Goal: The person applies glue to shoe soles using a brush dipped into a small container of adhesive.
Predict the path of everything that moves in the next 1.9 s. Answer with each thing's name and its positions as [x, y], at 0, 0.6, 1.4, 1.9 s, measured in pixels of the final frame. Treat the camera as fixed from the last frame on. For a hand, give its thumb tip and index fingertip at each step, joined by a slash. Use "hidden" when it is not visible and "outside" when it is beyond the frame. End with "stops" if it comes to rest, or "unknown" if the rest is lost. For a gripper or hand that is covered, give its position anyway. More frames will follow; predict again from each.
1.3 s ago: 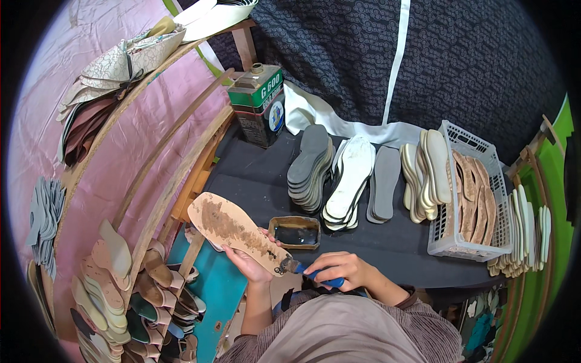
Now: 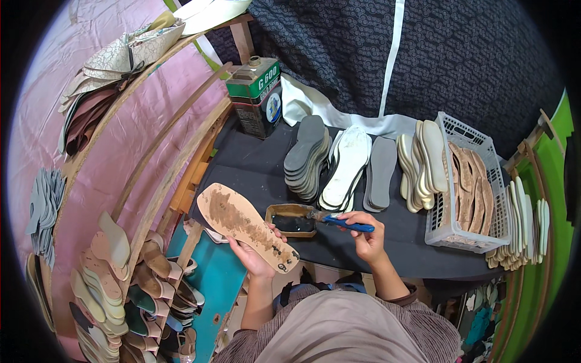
tan shoe sole with glue: [246, 227] [253, 223] [298, 229] [471, 167]
blue-handled glue brush: [334, 220] [308, 229] [331, 231] [350, 233]
left hand: [225, 237]/[259, 220] [234, 234]/[270, 221] [289, 266]/[326, 222] [417, 252]/[422, 234]
right hand: [349, 226]/[346, 222] [314, 241]/[307, 231] [352, 277]/[357, 239] [465, 215]/[482, 189]

